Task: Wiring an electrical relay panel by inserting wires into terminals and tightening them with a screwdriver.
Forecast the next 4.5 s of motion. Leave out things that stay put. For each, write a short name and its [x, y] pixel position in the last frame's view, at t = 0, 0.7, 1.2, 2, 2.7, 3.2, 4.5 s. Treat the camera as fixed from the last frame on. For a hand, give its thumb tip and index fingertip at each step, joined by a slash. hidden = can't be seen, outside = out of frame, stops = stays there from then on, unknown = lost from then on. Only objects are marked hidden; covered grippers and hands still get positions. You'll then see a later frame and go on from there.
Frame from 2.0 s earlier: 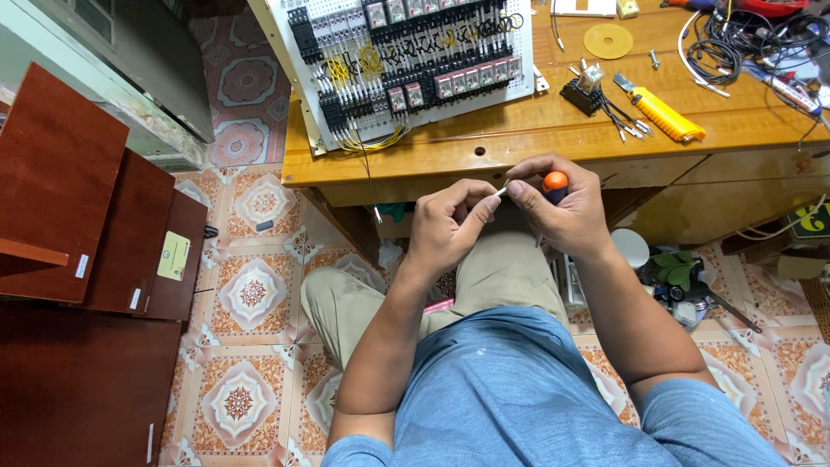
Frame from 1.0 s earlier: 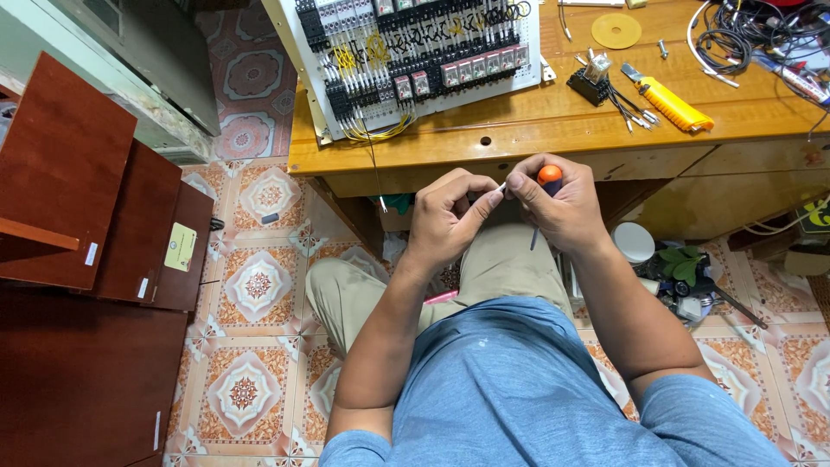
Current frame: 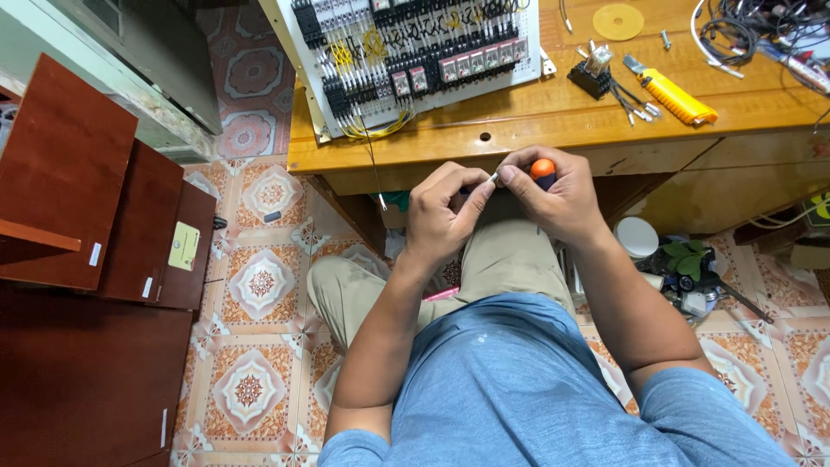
orange and blue screwdriver: [542, 176] [538, 181] [535, 187] [471, 123] [386, 105] hidden hidden
short black wire with white ferrules: [492, 180] [489, 183] [481, 182] [371, 153] [371, 136] hidden hidden
left hand: [489, 181]/[491, 178] [486, 182]/[485, 181] [480, 181]/[480, 180] [364, 123]/[360, 119] [370, 123]/[374, 130] [369, 129]/[371, 132] [366, 131]/[364, 150]
right hand: [498, 168]/[498, 164] [508, 166]/[509, 169] [500, 189]/[501, 170] [457, 144]/[451, 113] [377, 114]/[372, 107] [371, 126]/[364, 123] [362, 123]/[359, 116]

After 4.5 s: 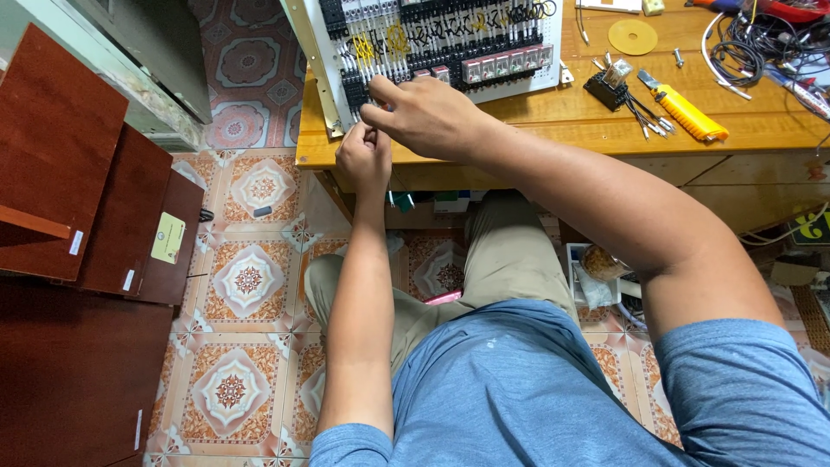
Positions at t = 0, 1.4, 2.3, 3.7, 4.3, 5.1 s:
left hand: [379, 128]/[376, 148] [380, 118]/[388, 126] [382, 117]/[388, 123] [381, 121]/[376, 147] stops
right hand: [381, 120]/[378, 113] [383, 108]/[385, 94] [386, 108]/[389, 97] [377, 120]/[372, 115] stops

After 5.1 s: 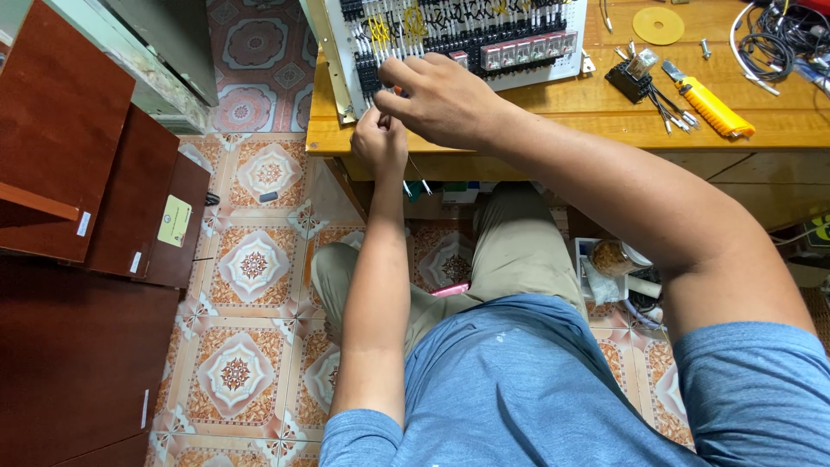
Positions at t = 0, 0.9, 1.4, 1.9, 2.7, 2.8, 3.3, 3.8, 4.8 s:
left hand: [395, 109]/[390, 134] [394, 102]/[400, 112] [396, 102]/[400, 110] [395, 96]/[401, 109] [392, 107]/[386, 135] stops
right hand: [391, 107]/[393, 98] [419, 86]/[413, 75] [419, 88]/[412, 77] [413, 88]/[411, 84] [392, 99]/[393, 99] [390, 103]/[390, 100] [398, 122]/[384, 91] [376, 108]/[375, 80] [386, 122]/[375, 85]

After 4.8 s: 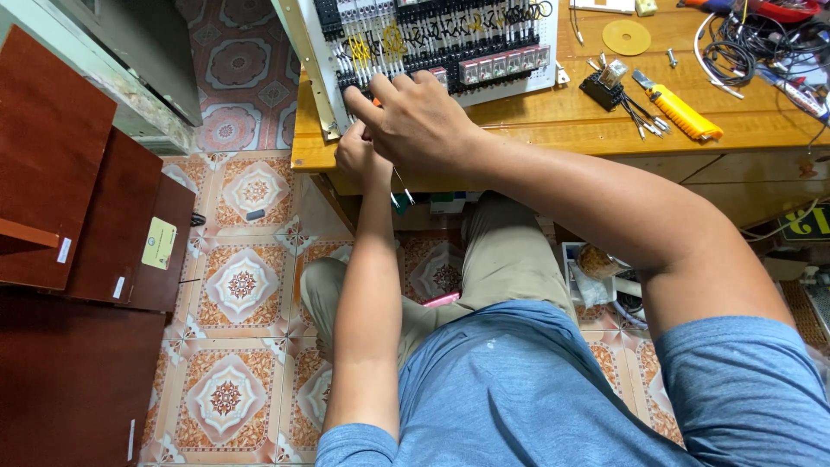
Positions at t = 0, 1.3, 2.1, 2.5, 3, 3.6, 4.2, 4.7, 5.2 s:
orange and blue screwdriver: [376, 102] hidden hidden hidden hidden hidden [508, 150] [509, 140] [505, 143]
short black wire with white ferrules: hidden hidden hidden hidden [375, 127] [382, 142] [389, 157] [405, 153] [405, 153]
left hand: [374, 125]/[376, 143] [375, 121]/[386, 130] [377, 120]/[383, 137] [378, 118]/[384, 123] [378, 117]/[382, 119] [380, 121]/[384, 122] [386, 119]/[380, 124] [393, 69]/[398, 74] [389, 74]/[395, 86]
right hand: [373, 134]/[361, 99] [369, 119]/[367, 86] [368, 115]/[374, 93] [380, 100]/[379, 95] [387, 93]/[376, 91] [374, 123]/[393, 114] [509, 124]/[512, 128] [517, 113]/[522, 123] [511, 116]/[518, 124]

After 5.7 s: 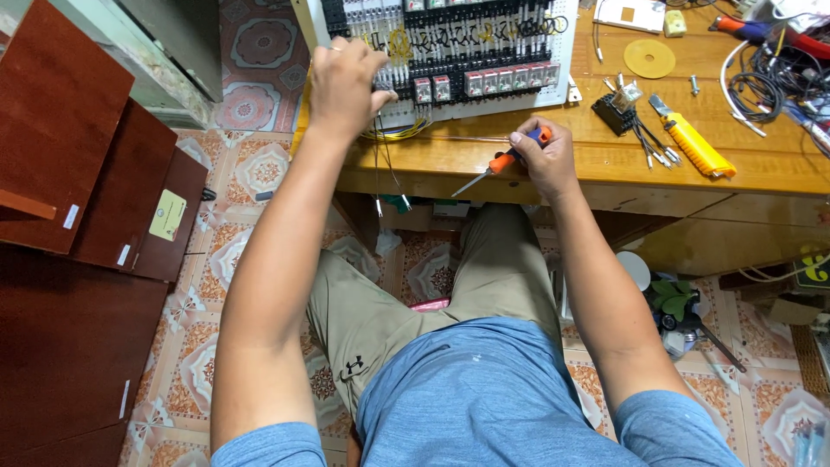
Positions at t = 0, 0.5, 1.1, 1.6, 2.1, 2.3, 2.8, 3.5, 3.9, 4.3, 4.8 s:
orange and blue screwdriver: [503, 161] [503, 161] [504, 159] [502, 162] [502, 162] [502, 163] [500, 163] [512, 147] [535, 151] stops
left hand: [395, 96]/[384, 60] [373, 105]/[354, 75] [370, 91]/[360, 84] [355, 82]/[359, 88] [362, 79]/[358, 87] [364, 84]/[360, 95] [367, 68]/[360, 93] [375, 107]/[341, 73] [367, 106]/[336, 84] [376, 116]/[341, 87] [379, 117]/[344, 89]
right hand: [511, 135]/[518, 144] [512, 135]/[518, 143] [512, 135]/[517, 142] [510, 134]/[517, 142] [510, 135]/[518, 143] [510, 135]/[517, 143] [507, 137]/[516, 145] [530, 108]/[529, 126] [554, 95]/[541, 131] [559, 82]/[542, 116] [563, 86]/[545, 116]

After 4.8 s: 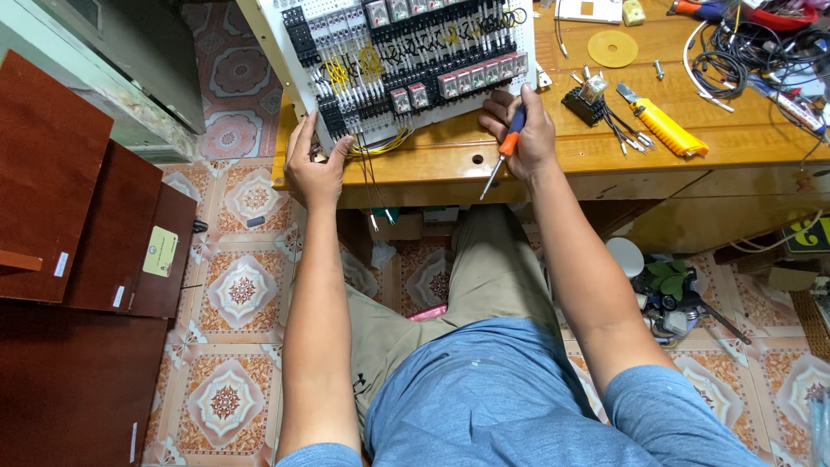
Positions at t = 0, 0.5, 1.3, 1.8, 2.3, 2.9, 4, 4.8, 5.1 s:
orange and blue screwdriver: [508, 145] [508, 175] [595, 152] [663, 135] [499, 239] [536, 219] [508, 206] [379, 124] [374, 126]
short black wire with white ferrules: hidden hidden [614, 119] [620, 129] [447, 168] [493, 216] [389, 175] stops
left hand: [351, 135]/[314, 111] [356, 137]/[316, 113] [351, 135]/[314, 115] [326, 134]/[318, 127] [457, 170]/[449, 152] [490, 218]/[496, 210] [387, 138]/[382, 136] stops
right hand: [527, 85]/[514, 116] [490, 124]/[489, 122] [620, 131]/[628, 138] [628, 134]/[634, 139] [474, 237]/[477, 238] [498, 212]/[500, 208] [491, 219]/[479, 193] [391, 135]/[384, 130] [386, 137]/[379, 131]

